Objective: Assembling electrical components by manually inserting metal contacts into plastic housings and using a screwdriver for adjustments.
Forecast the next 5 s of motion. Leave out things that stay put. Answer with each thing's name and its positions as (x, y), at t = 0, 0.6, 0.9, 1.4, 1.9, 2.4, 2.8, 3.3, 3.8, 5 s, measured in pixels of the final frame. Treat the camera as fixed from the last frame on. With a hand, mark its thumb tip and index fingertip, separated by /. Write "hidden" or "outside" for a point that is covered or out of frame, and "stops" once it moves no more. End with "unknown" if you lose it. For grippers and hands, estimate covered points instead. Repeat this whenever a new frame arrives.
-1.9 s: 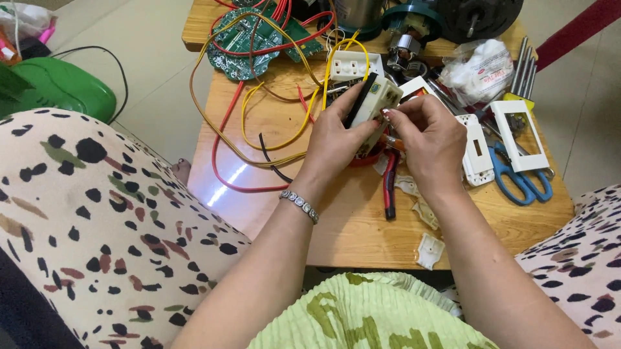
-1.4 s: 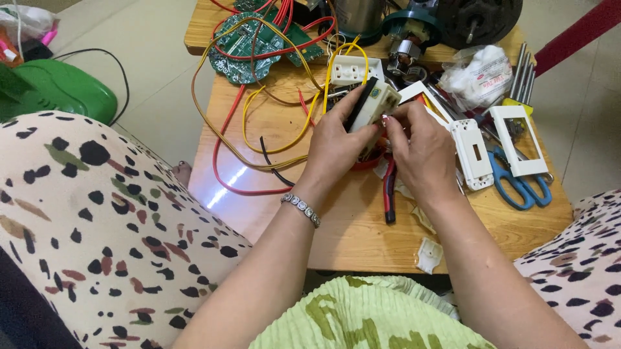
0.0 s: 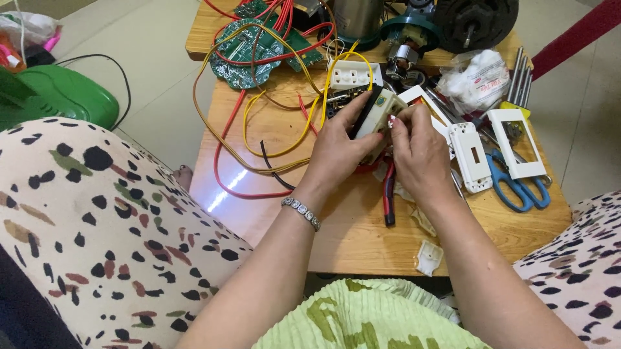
cream multi-outlet socket block with black base: (376, 118) (377, 118) (358, 97) (319, 94) (315, 99) (317, 100) (320, 101) (324, 98) (325, 100) (330, 104)
orange tester screwdriver: (387, 148) (387, 148) (387, 148) (378, 141) (373, 145) (369, 122) (371, 126) (368, 131) (372, 134) (372, 137)
yellow twin wire lead: (347, 54) (348, 54) (336, 43) (301, 46) (298, 52) (306, 49) (308, 48) (316, 46) (320, 45) (329, 46)
left hand: (381, 139)/(372, 92) (382, 137)/(369, 91) (371, 118)/(349, 71) (325, 113)/(303, 69) (323, 116)/(301, 77) (325, 117)/(304, 80) (326, 119)/(310, 79) (326, 119)/(314, 77) (326, 119)/(316, 76) (332, 123)/(324, 80)
right hand: (397, 121)/(398, 123) (391, 122)/(396, 123) (390, 123)/(402, 126) (387, 160)/(385, 146) (380, 153)/(385, 145) (378, 133)/(374, 132) (381, 136)/(379, 135) (380, 139)/(373, 144) (385, 139)/(377, 148) (371, 150)/(365, 136)

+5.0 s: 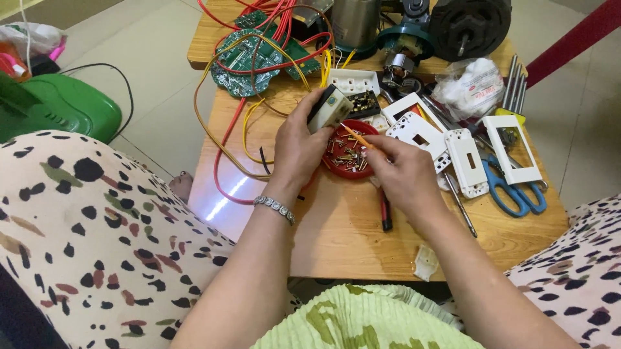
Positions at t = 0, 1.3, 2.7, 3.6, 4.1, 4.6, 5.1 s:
orange tester screwdriver: (366, 143) (364, 141) (369, 149) (368, 149) (365, 147) (369, 157) (363, 150)
left hand: (331, 128)/(323, 86) (337, 129)/(333, 83) (337, 132)/(335, 89) (337, 130)/(332, 85) (340, 129)/(334, 85) (335, 138)/(334, 95) (337, 136)/(336, 92)
right hand: (369, 155)/(364, 141) (367, 154)/(363, 133) (377, 150)/(376, 152) (374, 145)/(368, 149) (370, 152)/(358, 134) (372, 155)/(371, 152) (365, 159)/(359, 141)

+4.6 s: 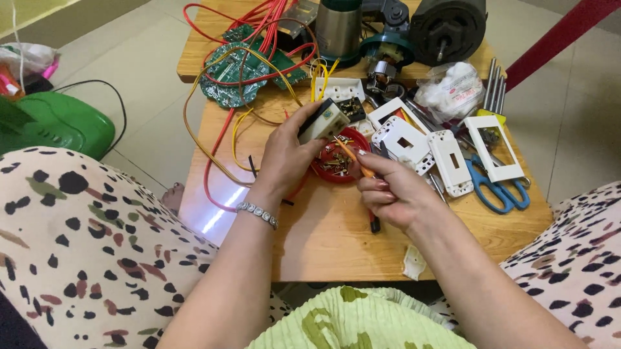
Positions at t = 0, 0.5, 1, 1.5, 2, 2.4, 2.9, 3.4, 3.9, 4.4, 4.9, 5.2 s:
cream multi-outlet socket block with black base: (323, 122) (323, 121) (324, 123) (322, 117) (324, 114) (325, 121) (328, 120) (328, 118) (275, 130) (271, 140) stops
orange tester screwdriver: (358, 161) (351, 154) (357, 160) (351, 154) (359, 155) (354, 153) (358, 154) (361, 156) (392, 139) (403, 127) (402, 130) (398, 129)
yellow twin wire lead: (319, 66) (319, 65) (320, 67) (314, 61) (311, 59) (313, 62) (317, 62) (316, 62) (294, 67) stops
left hand: (323, 144)/(321, 101) (325, 142)/(322, 99) (324, 145)/(323, 103) (324, 137)/(323, 94) (327, 135)/(322, 90) (329, 142)/(327, 97) (327, 142)/(328, 98) (329, 141)/(325, 96) (290, 132)/(264, 115) (373, 144)/(370, 151) (356, 137)/(354, 129) (362, 129)/(353, 116)
right hand: (361, 159)/(359, 156) (353, 163)/(347, 145) (361, 151)/(363, 157) (355, 152)/(343, 142) (362, 136)/(372, 150) (353, 157)/(348, 143) (361, 154)/(348, 149) (359, 145)/(366, 155) (395, 130)/(385, 114) (410, 123)/(413, 112) (387, 129)/(395, 121) (392, 127)/(400, 122)

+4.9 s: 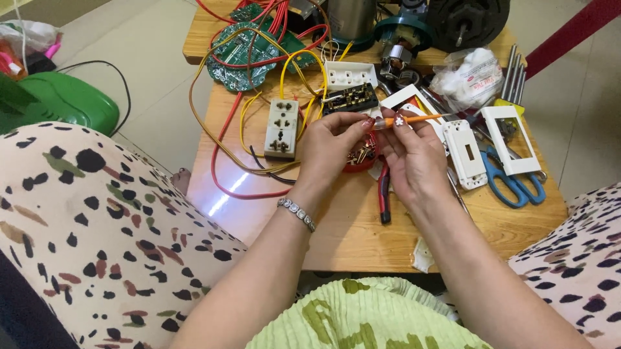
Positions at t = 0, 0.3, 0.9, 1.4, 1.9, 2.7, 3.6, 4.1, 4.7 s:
cream multi-outlet socket block with black base: (281, 128) (281, 128) (281, 128) (281, 128) (281, 128) (281, 128) (271, 97) (379, 128) (379, 132)
orange tester screwdriver: (412, 119) (409, 118) (404, 124) (402, 125) (397, 121) (412, 117) (393, 150) hidden hidden
yellow twin wire lead: (307, 51) (307, 51) (307, 51) (307, 51) (307, 51) (307, 51) (305, 53) (353, 76) (348, 78)
left hand: (365, 126)/(363, 118) (373, 118)/(363, 105) (367, 111)/(362, 101) (369, 110)/(364, 102) (359, 104)/(356, 98) (376, 128)/(372, 114) (279, 96)/(247, 89) (393, 152)/(372, 95) (311, 122)/(298, 100)
right hand: (398, 118)/(405, 110) (403, 117)/(411, 111) (405, 119)/(402, 122) (401, 118)/(396, 129) (394, 111)/(387, 117) (398, 114)/(402, 122) (387, 139)/(407, 146) (390, 120)/(381, 133) (379, 126)/(384, 140)

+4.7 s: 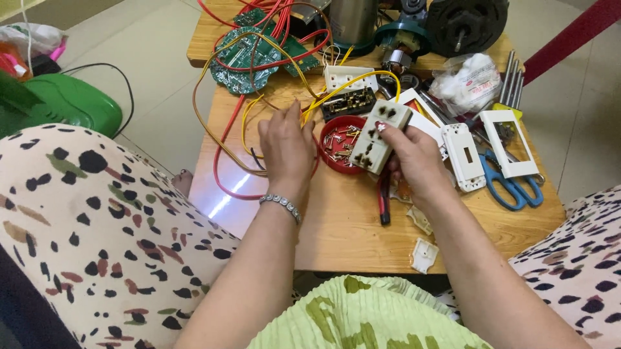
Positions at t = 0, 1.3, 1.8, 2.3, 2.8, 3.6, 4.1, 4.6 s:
cream multi-outlet socket block with black base: (379, 136) (320, 173) (311, 207) stops
yellow twin wire lead: (349, 82) (393, 111) (391, 204) (405, 227) (398, 240) stops
left hand: (313, 125)/(300, 103) (332, 101)/(329, 96) (361, 126)/(362, 119) (340, 107)/(339, 102) (338, 97)/(346, 95) (347, 103)/(351, 103) (342, 100)/(347, 106) (348, 106)/(348, 106)
right hand: (379, 129)/(385, 143) (320, 189)/(326, 201) (375, 135)/(368, 116) (386, 126)/(385, 120) (369, 133)/(374, 128) (363, 134)/(364, 134) stops

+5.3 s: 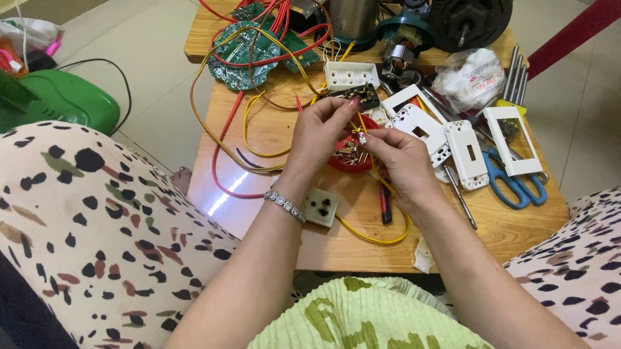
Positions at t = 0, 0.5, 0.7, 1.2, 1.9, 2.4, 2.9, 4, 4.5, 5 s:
orange tester screwdriver: hidden hidden hidden hidden hidden hidden hidden (400, 138) (400, 114) (396, 117)
small metal contact: hidden hidden hidden hidden hidden hidden (337, 119) (330, 102) (331, 100) (338, 105)
left hand: (358, 103)/(357, 107) (349, 95)/(354, 108) (356, 107)/(356, 112) (328, 115)/(327, 112) (336, 150)/(335, 143) (339, 134)/(335, 130) (334, 128)/(339, 115) (324, 108)/(324, 104) (329, 107)/(329, 101) (333, 109)/(335, 104)
right hand: (361, 137)/(363, 136) (360, 137)/(362, 135) (360, 139)/(361, 138) (390, 141)/(395, 137) (397, 145)/(402, 138) (384, 146)/(388, 139) (383, 148)/(384, 140) (398, 157)/(404, 148) (411, 108)/(413, 107) (409, 110)/(413, 113)

